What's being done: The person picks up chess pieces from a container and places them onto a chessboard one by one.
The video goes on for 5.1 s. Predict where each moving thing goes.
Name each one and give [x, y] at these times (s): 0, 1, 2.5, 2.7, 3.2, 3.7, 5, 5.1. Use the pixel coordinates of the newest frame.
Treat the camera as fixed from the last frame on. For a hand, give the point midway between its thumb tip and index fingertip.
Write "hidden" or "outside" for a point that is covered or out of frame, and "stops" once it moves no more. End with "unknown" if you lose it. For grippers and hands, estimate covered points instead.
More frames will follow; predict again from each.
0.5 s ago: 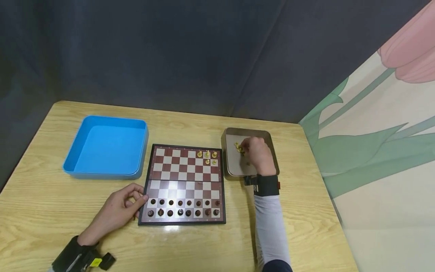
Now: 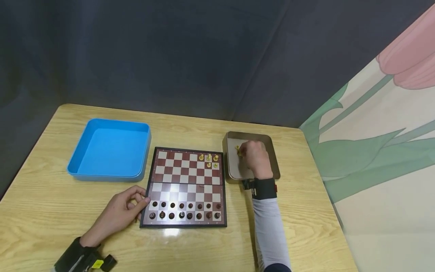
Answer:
gold chess pawn: hidden hidden [210, 155] [206, 156] [201, 161] stops
right hand: [247, 153] [246, 154] [216, 153] [212, 155] [207, 159] [204, 163] [217, 155] [221, 153]

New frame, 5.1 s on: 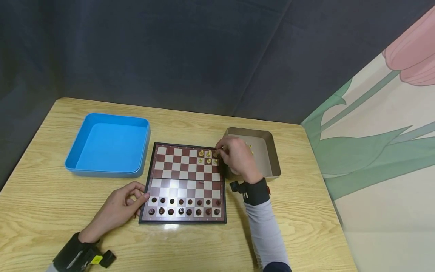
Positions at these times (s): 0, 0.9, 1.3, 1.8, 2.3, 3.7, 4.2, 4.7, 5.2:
gold chess queen: hidden hidden hidden hidden hidden [250, 149] [243, 143] [216, 140] [204, 141]
right hand: [222, 149] [246, 140] [252, 139] [257, 145] [256, 150] [256, 153] [249, 142] [222, 136] [209, 138]

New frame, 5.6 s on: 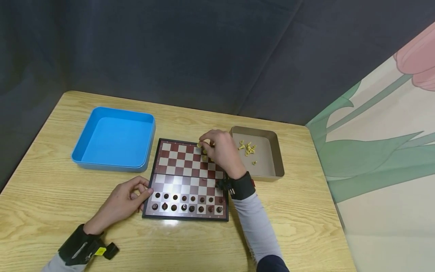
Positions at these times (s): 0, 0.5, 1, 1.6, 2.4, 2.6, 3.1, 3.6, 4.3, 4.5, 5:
right hand: [205, 142] [203, 146] [202, 147] [202, 147] [240, 134] [250, 136] [258, 144] [257, 147] [259, 145] [260, 145] [259, 141]

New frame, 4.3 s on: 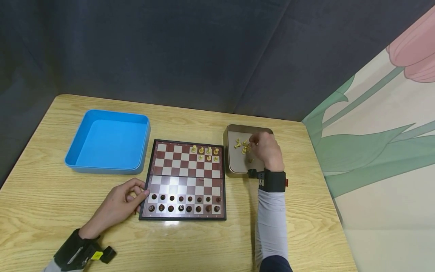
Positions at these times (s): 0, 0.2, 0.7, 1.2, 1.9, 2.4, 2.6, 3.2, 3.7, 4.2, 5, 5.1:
gold chess king: [249, 144] [250, 144] [249, 142] [245, 139] [235, 139] [218, 137] [210, 136] [193, 139] [187, 145] stops
right hand: [256, 143] [256, 142] [255, 139] [252, 137] [241, 136] [223, 134] [215, 133] [198, 135] [192, 141] [191, 143] stops

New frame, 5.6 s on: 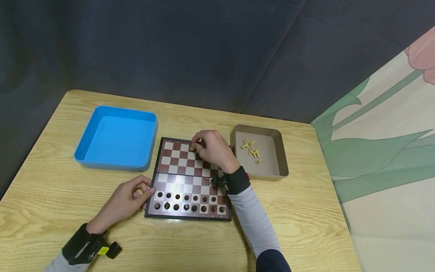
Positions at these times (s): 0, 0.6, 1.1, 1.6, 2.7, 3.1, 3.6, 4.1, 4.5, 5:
gold chess pawn: hidden hidden hidden hidden hidden [249, 151] [250, 146] [234, 139] [212, 145] [200, 152]
right hand: [198, 144] [198, 144] [200, 142] [235, 133] [256, 153] [255, 152] [258, 147] [239, 138] [215, 142] [205, 150]

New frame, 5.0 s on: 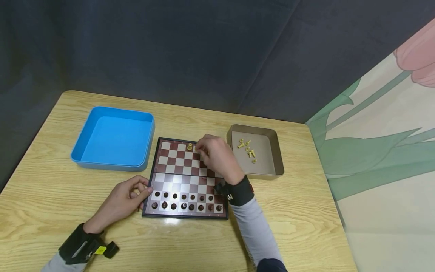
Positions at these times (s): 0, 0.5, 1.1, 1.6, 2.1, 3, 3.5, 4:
right hand: [202, 149] [201, 153] [200, 154] [200, 155] [200, 155] [229, 140] [258, 144] [261, 159]

